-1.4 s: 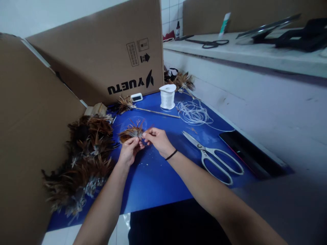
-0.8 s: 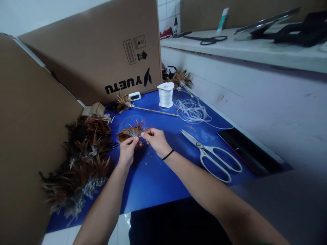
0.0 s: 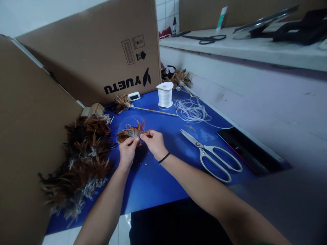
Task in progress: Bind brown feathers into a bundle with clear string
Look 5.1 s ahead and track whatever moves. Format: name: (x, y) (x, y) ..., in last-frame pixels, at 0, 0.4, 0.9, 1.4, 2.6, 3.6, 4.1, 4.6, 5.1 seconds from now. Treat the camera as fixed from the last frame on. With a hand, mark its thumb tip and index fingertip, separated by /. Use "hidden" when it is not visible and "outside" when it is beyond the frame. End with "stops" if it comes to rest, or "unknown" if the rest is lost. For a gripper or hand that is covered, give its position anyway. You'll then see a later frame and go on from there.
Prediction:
small bunch of brown feathers: (139, 131) (137, 130) (138, 132) (139, 133) (145, 142) (142, 138) (126, 134) (123, 133) (128, 133)
piece of clear string: (221, 127) (221, 127) (221, 127) (221, 127) (221, 127) (212, 120) (207, 120) (231, 99) (198, 92)
left hand: (139, 139)/(140, 138) (137, 138)/(138, 139) (139, 143)/(140, 146) (139, 141)/(140, 146) (141, 145)/(141, 148) (143, 145)/(141, 146) (131, 140)/(130, 144) (128, 140)/(126, 144) (135, 140)/(133, 144)
right hand: (141, 135)/(142, 137) (138, 138)/(140, 136) (137, 141)/(138, 141) (138, 140)/(139, 142) (156, 149)/(149, 147) (216, 123)/(212, 121) (208, 121)/(209, 123) (213, 97)/(212, 95) (187, 88)/(184, 87)

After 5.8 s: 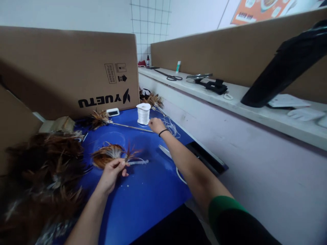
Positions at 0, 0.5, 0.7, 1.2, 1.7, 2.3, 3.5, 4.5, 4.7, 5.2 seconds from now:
small bunch of brown feathers: (129, 156) (123, 152) (121, 150) (117, 149) (120, 151) (124, 151) stops
right hand: (150, 125)/(148, 126) (153, 125)/(154, 125) (154, 122)/(154, 124) (145, 131)/(144, 128) (132, 157)/(130, 157) (134, 158)/(133, 159) (130, 155)/(129, 152) (126, 159)/(127, 158) (127, 159)/(127, 158) (128, 161)/(124, 160)

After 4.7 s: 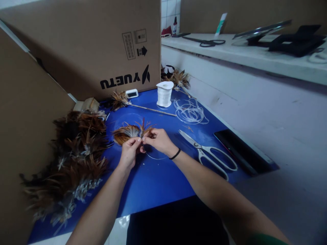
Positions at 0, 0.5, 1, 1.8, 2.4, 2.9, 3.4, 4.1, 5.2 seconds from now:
small bunch of brown feathers: (145, 131) (143, 132) (145, 131) (146, 131) (140, 129) (135, 128) (134, 128) (137, 129) (144, 130)
piece of clear string: (157, 159) (157, 159) (157, 159) (157, 159) (157, 159) (156, 159) (154, 156) (146, 150) (143, 154)
left hand: (142, 139)/(143, 141) (142, 140)/(143, 141) (143, 139)/(145, 141) (142, 140)/(144, 141) (141, 138)/(141, 138) (136, 136)/(137, 137) (137, 137)/(137, 137) (138, 137)/(139, 138) (142, 139)/(143, 139)
right hand: (144, 139)/(143, 138) (144, 141)/(141, 139) (146, 138)/(144, 138) (145, 139)/(146, 141) (150, 135)/(149, 134) (160, 137)/(161, 137) (151, 133)/(147, 131) (147, 135)/(143, 138) (146, 138)/(147, 141)

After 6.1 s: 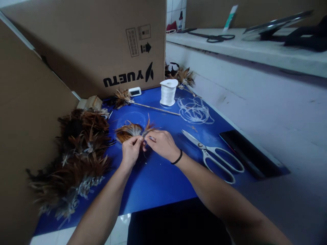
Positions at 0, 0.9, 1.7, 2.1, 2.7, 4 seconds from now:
small bunch of brown feathers: (148, 129) (151, 139) (153, 135) (163, 145) (148, 129) (147, 128)
piece of clear string: (145, 153) (149, 142) (147, 139) (155, 146) (143, 137) (146, 139)
left hand: (144, 138)/(146, 141) (147, 143)/(150, 147) (144, 141)/(147, 144) (152, 151)/(155, 152) (141, 139)/(144, 141) (146, 139)/(146, 142)
right hand: (147, 138)/(147, 141) (152, 137)/(153, 138) (153, 140)/(151, 142) (153, 141)/(153, 142) (145, 138)/(143, 139) (146, 136)/(149, 139)

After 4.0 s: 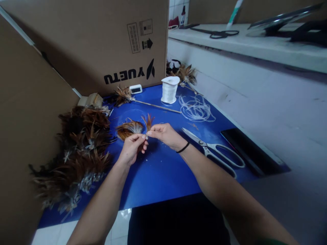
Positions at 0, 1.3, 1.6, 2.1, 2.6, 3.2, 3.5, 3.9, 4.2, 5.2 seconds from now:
small bunch of brown feathers: (148, 125) (152, 127) (153, 127) (153, 128) (152, 129) (149, 129) (150, 129) (152, 135) (152, 135) (150, 128)
piece of clear string: (147, 136) (148, 137) (148, 137) (146, 136) (150, 137) (152, 133) (156, 128) (157, 127) (157, 126) (161, 125)
left hand: (147, 136)/(147, 139) (147, 136)/(146, 137) (148, 138)/(146, 136) (146, 138)/(145, 136) (148, 140)/(149, 139) (149, 141)/(150, 141) (148, 140)/(149, 140) (150, 142)/(151, 141) (150, 143)/(151, 143) (147, 138)/(149, 137)
right hand: (147, 133)/(150, 137) (148, 135)/(154, 137) (148, 135)/(158, 136) (147, 135)/(149, 136) (149, 136)/(159, 137) (150, 137)/(152, 138) (150, 139)/(149, 141) (155, 142)/(153, 144) (154, 142)/(152, 144) (150, 136)/(149, 139)

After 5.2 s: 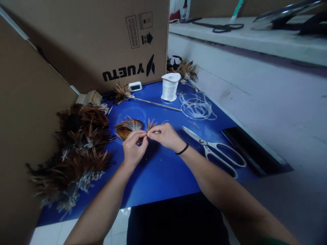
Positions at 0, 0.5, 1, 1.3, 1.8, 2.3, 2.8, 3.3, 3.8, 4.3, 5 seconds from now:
small bunch of brown feathers: (150, 127) (150, 125) (148, 126) (148, 126) (145, 130) (146, 131) (147, 140) (147, 141) (148, 128) stops
piece of clear string: (161, 123) (162, 122) (161, 122) (158, 121) (156, 121) (162, 124) (152, 126) (155, 124) (147, 136) (152, 145) (152, 145)

